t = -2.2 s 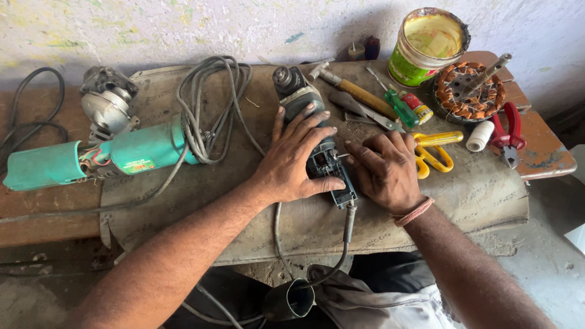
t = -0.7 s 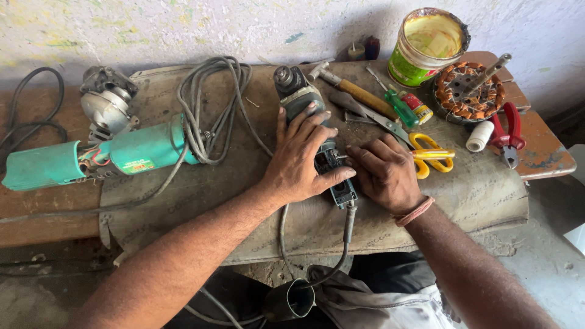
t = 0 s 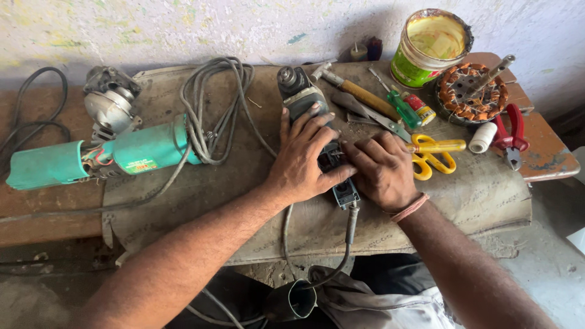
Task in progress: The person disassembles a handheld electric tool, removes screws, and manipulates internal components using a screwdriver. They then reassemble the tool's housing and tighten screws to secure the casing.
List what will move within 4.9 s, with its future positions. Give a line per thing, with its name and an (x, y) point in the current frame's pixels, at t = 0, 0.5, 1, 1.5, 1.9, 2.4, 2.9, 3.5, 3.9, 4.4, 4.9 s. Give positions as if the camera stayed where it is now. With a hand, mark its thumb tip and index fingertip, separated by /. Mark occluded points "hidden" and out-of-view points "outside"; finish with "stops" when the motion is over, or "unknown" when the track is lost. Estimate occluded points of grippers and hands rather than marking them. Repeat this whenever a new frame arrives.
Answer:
yellow-handled screwdriver: (419, 148) (425, 150) (423, 151) (421, 151) (422, 151) (425, 152) (429, 154) (434, 161) (430, 160) (428, 163) (425, 167)
left hand: (353, 171)/(333, 134) (352, 172)/(333, 134) (335, 153)/(334, 135) (335, 155)/(335, 137) (336, 153)/(336, 136) (333, 151)/(337, 135) (337, 152)/(344, 138) (351, 187)/(340, 142) (354, 189)/(342, 135) (360, 183)/(345, 137) (362, 172)/(348, 140)
right hand: (352, 167)/(346, 145) (360, 163)/(354, 150) (353, 163)/(353, 149) (352, 165)/(351, 149) (352, 164)/(353, 149) (351, 162)/(354, 148) (352, 161)/(355, 148) (356, 163)/(359, 147) (356, 162)/(359, 150) (357, 163)/(361, 155) (362, 170)/(361, 160)

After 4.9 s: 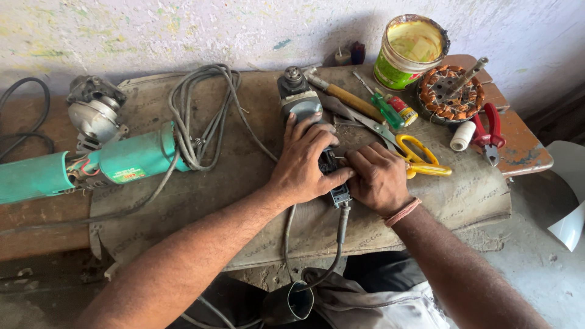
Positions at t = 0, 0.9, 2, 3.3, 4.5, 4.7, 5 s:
dark blue-grey angle grinder: (314, 134) (313, 134) (313, 133) (305, 140) (298, 127) stops
yellow-handled screwdriver: (409, 166) (410, 167) (409, 166) (411, 181) stops
left hand: (349, 173)/(335, 142) (349, 173)/(335, 142) (348, 172)/(333, 142) (290, 130)/(328, 123) (282, 130)/(297, 101) stops
right hand: (350, 171)/(348, 161) (348, 166)/(349, 161) (347, 168)/(349, 163) (328, 199)/(343, 170) (329, 118)/(326, 109) (324, 124)/(323, 116) (328, 125)/(324, 115)

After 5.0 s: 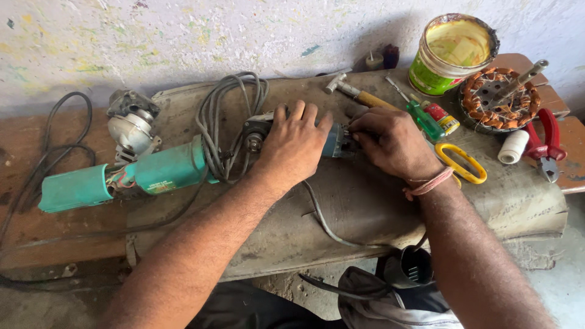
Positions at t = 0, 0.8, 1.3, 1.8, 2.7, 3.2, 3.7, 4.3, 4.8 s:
left hand: (311, 140)/(326, 113) (311, 139)/(324, 114) (310, 139)/(321, 120) (322, 162)/(331, 119) (338, 146)/(344, 134) (337, 147)/(344, 134) (338, 145)/(335, 128) stops
right hand: (358, 137)/(353, 127) (352, 128)/(355, 121) (351, 135)/(353, 125) (353, 156)/(365, 130) (353, 156)/(357, 135) (351, 157)/(357, 132) (352, 157)/(353, 133) (355, 153)/(360, 132) (355, 141)/(358, 133)

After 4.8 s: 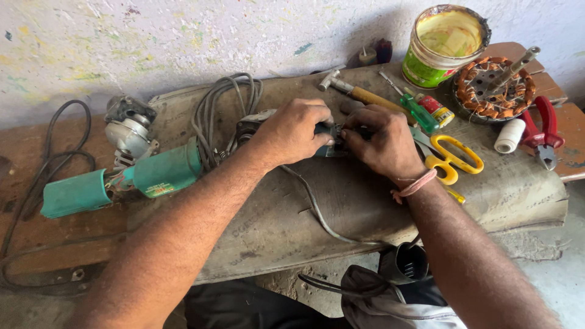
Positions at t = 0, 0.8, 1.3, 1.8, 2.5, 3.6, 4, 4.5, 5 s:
yellow-handled screwdriver: (447, 190) (447, 190) (447, 190) (447, 190) (419, 173) (469, 152) (415, 190) (408, 178) (403, 179)
left hand: (330, 140)/(326, 126) (332, 141)/(326, 125) (333, 132)/(332, 124) (337, 133)/(325, 124) (342, 125)/(329, 119) (329, 163)/(328, 123) (334, 158)/(331, 122) stops
right hand: (348, 135)/(350, 127) (346, 130)/(349, 125) (371, 146)/(375, 141) (363, 164)/(366, 153) (414, 180)/(419, 165) (412, 156)/(418, 146) (369, 158)/(372, 156) (368, 153)/(372, 149) (364, 155)/(368, 153)

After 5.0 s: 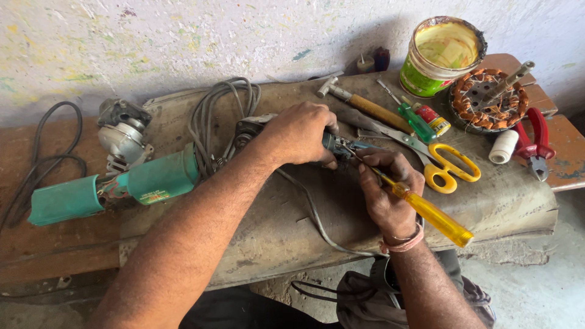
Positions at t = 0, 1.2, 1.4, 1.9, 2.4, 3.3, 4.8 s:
left hand: (332, 168)/(330, 133) (331, 168)/(329, 133) (331, 168)/(329, 134) (328, 161)/(344, 135) (331, 163)/(339, 138) stops

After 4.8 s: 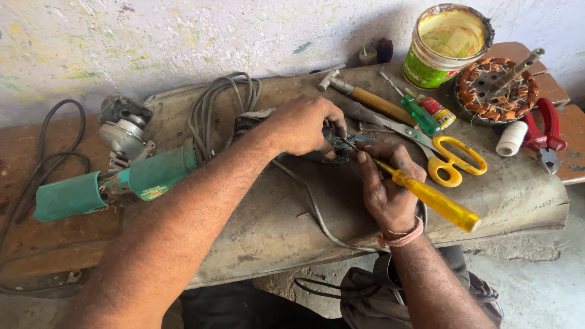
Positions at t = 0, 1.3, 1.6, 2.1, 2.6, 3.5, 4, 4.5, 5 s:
yellow-handled screwdriver: (414, 186) (429, 180) (422, 181) (423, 181) (428, 183) (425, 179) (423, 177) (424, 181) (419, 182)
left hand: (332, 161)/(340, 134) (333, 160)/(333, 126) (331, 159)/(333, 126) (335, 139)/(334, 127) (332, 138)/(332, 128) (330, 147)/(335, 131) stops

